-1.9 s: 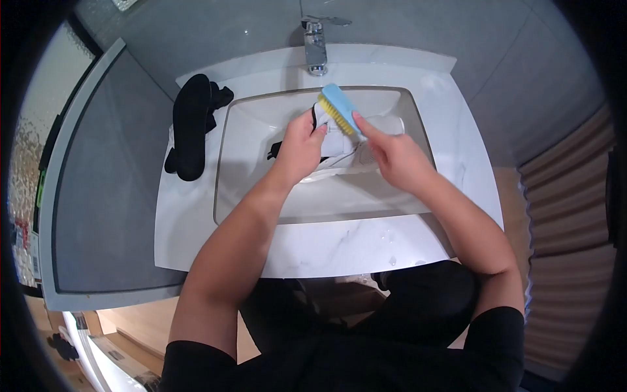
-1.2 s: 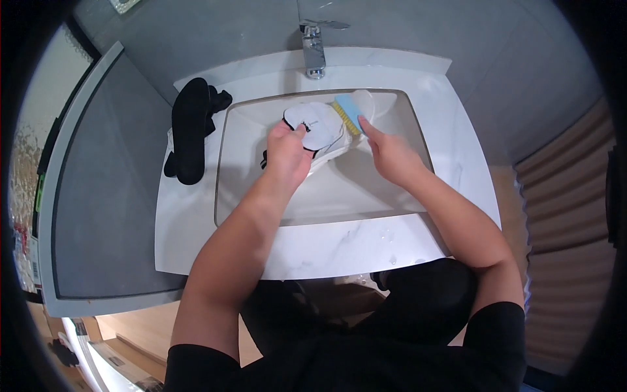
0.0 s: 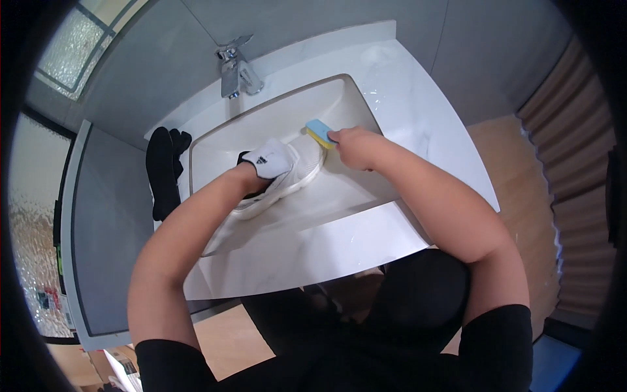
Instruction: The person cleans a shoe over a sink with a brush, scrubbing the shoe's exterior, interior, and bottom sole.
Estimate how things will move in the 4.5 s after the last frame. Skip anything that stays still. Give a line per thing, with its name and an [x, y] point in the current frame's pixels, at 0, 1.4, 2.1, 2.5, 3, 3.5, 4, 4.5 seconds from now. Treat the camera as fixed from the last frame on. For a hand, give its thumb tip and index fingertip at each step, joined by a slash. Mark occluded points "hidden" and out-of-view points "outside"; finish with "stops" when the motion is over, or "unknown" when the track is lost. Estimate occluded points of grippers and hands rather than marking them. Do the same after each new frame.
white sneaker with black lining: [278, 174] [266, 161] [270, 151] [268, 153] [268, 150] [281, 148] [271, 152] [271, 151]
blue brush with yellow bristles: [324, 136] [289, 103] [297, 106] [288, 136] [292, 110] [307, 107] [292, 136] [286, 135]
left hand: [281, 166]/[285, 165] [266, 141]/[271, 136] [279, 148]/[281, 145] [278, 148]/[276, 144] [287, 141]/[287, 133] [291, 153]/[293, 144] [291, 146]/[291, 139] [290, 142]/[289, 136]
right hand: [343, 148]/[332, 137] [330, 137]/[299, 109] [338, 137]/[306, 112] [332, 160]/[297, 136] [335, 134]/[306, 110] [339, 143]/[311, 125] [338, 143]/[306, 124] [329, 152]/[296, 137]

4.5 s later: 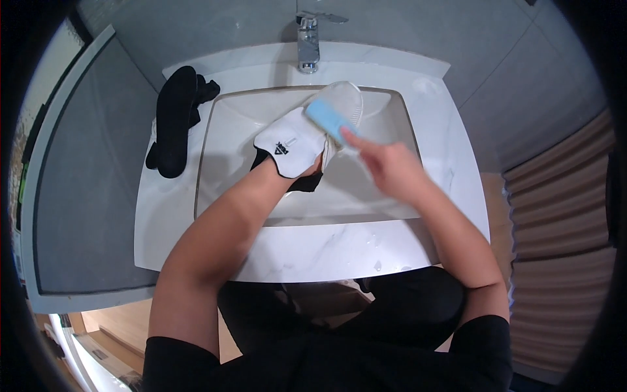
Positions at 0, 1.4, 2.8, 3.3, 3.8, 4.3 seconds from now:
white sneaker with black lining: [307, 135] [302, 143] [306, 138] [311, 138] [320, 143] [325, 148]
blue brush with yellow bristles: [334, 126] [347, 107] [336, 117] [339, 120] [352, 114] [367, 110]
left hand: [331, 134]/[330, 128] [299, 122]/[296, 114] [318, 136]/[322, 126] [324, 147]/[328, 136] [332, 155]/[334, 147] [341, 159]/[343, 149]
right hand: [367, 157]/[345, 132] [376, 150]/[358, 120] [371, 154]/[352, 125] [372, 156]/[354, 127] [380, 147]/[361, 119] [385, 148]/[368, 122]

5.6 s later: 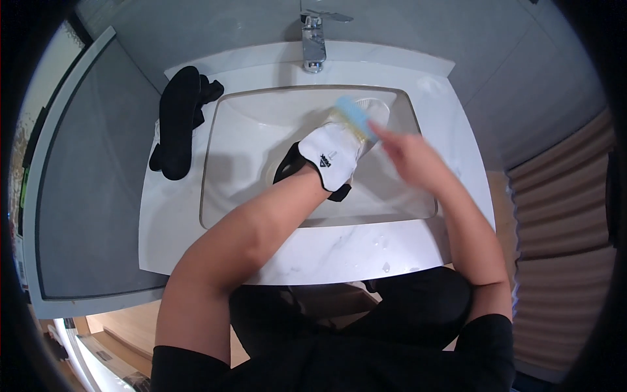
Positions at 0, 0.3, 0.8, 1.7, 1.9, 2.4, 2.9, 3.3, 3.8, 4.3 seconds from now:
white sneaker with black lining: [331, 149] [333, 150] [330, 149] [326, 148] [334, 140] [322, 132] [324, 143] [329, 141] [288, 122] [263, 131]
blue brush with yellow bristles: [359, 122] [369, 114] [354, 133] [351, 134] [401, 102] [384, 88] [349, 107] [357, 97] [336, 127] [297, 103]
left hand: [352, 152]/[354, 146] [349, 155]/[349, 151] [350, 155]/[351, 148] [344, 152]/[346, 141] [338, 154]/[338, 147] [314, 108]/[332, 118] [325, 109]/[337, 113] [337, 132]/[336, 113] [275, 99]/[286, 97] [254, 87]/[273, 81]
right hand: [389, 149]/[369, 122] [394, 146]/[380, 119] [381, 166]/[360, 139] [380, 163]/[361, 141] [417, 132]/[409, 109] [399, 123]/[394, 91] [382, 143]/[365, 112] [372, 130]/[366, 101] [352, 157]/[347, 130] [342, 154]/[319, 109]

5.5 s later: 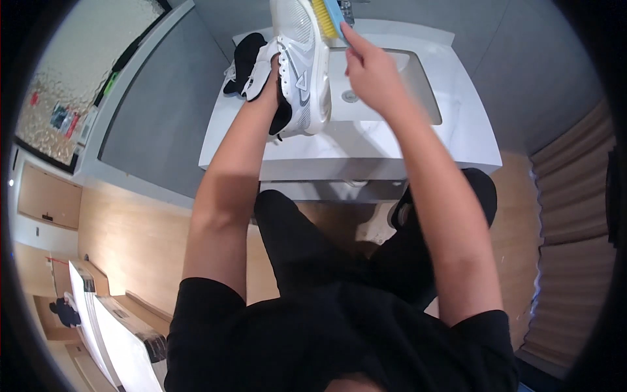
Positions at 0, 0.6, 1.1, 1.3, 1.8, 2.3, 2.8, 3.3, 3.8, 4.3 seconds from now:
white sneaker with black lining: [296, 69] [320, 122] [321, 127] [318, 127] [316, 127] [316, 127] [318, 126] [328, 126] stops
blue brush with yellow bristles: [336, 22] [361, 138] [381, 104] [361, 117] [368, 123] [370, 101] [364, 86] [353, 107] [365, 97] [382, 92]
left hand: [282, 49]/[288, 47] [340, 118]/[340, 113] [345, 124]/[347, 117] [344, 117]/[342, 109] [332, 118]/[330, 113] [337, 123]/[331, 117] [345, 118]/[342, 118] [348, 118]/[343, 117] [338, 125]/[335, 126] [337, 121]/[337, 123]
right hand: [348, 58]/[340, 35] [346, 175]/[367, 145] [368, 124]/[383, 107] [350, 147]/[371, 124] [364, 161]/[395, 126] [368, 131]/[377, 105] [373, 107]/[372, 86] [396, 135]/[369, 112] [405, 131]/[380, 100] [410, 127]/[393, 94]

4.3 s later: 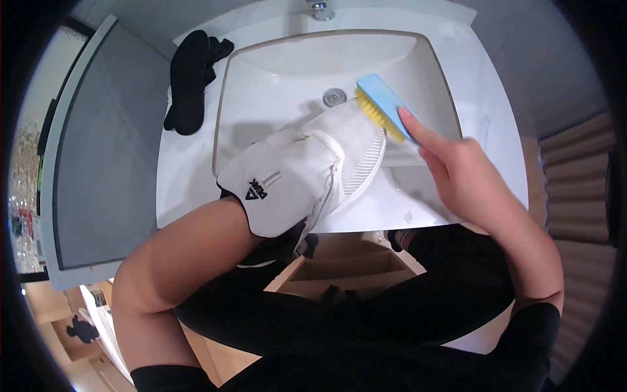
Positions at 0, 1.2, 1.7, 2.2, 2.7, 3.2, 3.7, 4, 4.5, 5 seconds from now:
white sneaker with black lining: [302, 174] [302, 178] [311, 163] [327, 130] [339, 104] [279, 126] [273, 123] [275, 123] [285, 120] [308, 125]
blue brush with yellow bristles: [390, 113] [350, 174] [427, 77] [421, 58] [460, 47] [372, 58] [295, 100] [317, 87] [309, 92] [334, 92]
left hand: [317, 167]/[319, 163] [316, 176]/[319, 167] [313, 192]/[318, 180] [338, 163]/[349, 150] [237, 115]/[303, 100] [281, 114]/[292, 119] [296, 136]/[299, 129] [294, 134]/[295, 133] [312, 127]/[305, 155] [302, 106]/[321, 113]
right hand: [428, 175]/[407, 116] [405, 206]/[379, 150] [438, 131]/[430, 81] [403, 114]/[409, 67] [434, 79]/[428, 65] [401, 81]/[386, 61] [349, 131]/[314, 102] [364, 121]/[332, 86] [357, 126]/[327, 93] [374, 108]/[347, 88]

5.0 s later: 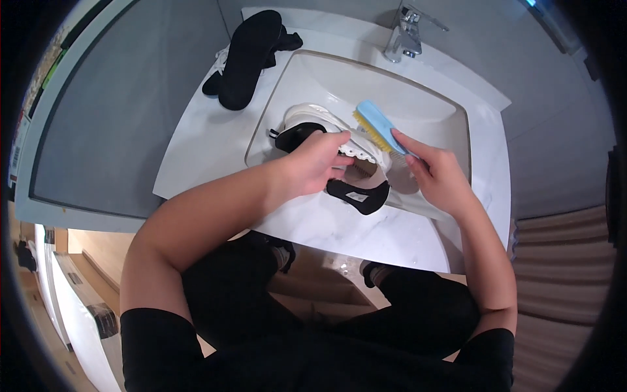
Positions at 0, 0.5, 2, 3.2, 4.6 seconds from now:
white sneaker with black lining: [343, 149] [344, 143] [341, 138] stops
blue brush with yellow bristles: [384, 131] [360, 148] [356, 154] [378, 157] [353, 148]
left hand: [347, 130]/[356, 143] [337, 134]/[341, 138] [322, 133]/[333, 140] [328, 129]/[335, 138] [323, 129]/[337, 137]
right hand: [412, 158]/[396, 132] [393, 173]/[375, 149] [399, 174]/[373, 156] [412, 174]/[387, 156] [388, 174]/[361, 157]

